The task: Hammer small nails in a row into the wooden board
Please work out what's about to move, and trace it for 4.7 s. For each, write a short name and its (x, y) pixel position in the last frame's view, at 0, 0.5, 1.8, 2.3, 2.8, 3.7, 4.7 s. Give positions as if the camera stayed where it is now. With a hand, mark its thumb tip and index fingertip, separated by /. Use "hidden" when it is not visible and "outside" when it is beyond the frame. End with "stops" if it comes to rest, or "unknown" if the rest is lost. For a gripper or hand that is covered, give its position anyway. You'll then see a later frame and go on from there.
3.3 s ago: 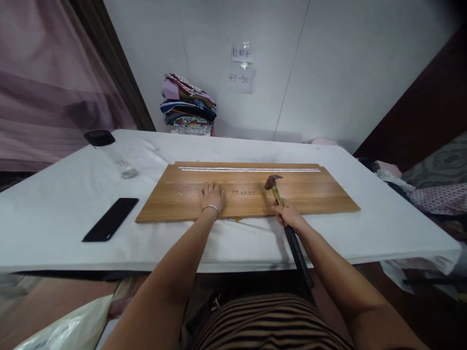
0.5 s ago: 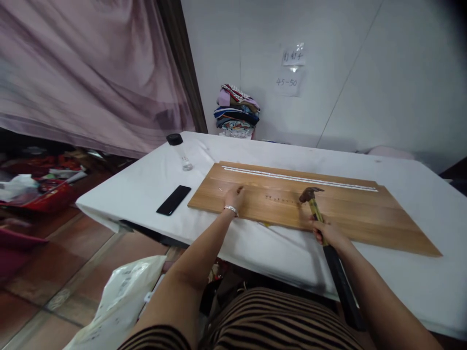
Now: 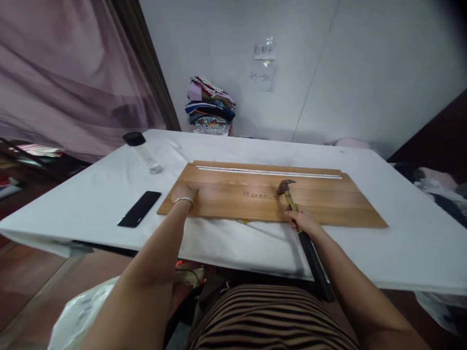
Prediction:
claw hammer with black and yellow handle: (302, 232) (303, 233) (312, 207) (308, 208) (308, 208) (308, 207) (311, 230)
small metal nail: hidden hidden (214, 195) (273, 193) (276, 193) hidden hidden
left hand: (197, 187)/(192, 192) (194, 190)/(194, 192) (214, 199)/(214, 197) (272, 193)/(273, 193) (277, 194)/(278, 195) (258, 184)/(259, 180) (235, 190)/(233, 188)
right hand: (285, 212)/(287, 210) (284, 213)/(287, 211) (298, 188)/(299, 188) (304, 189)/(307, 190) (304, 189)/(306, 189) (304, 188)/(306, 190) (294, 212)/(300, 213)

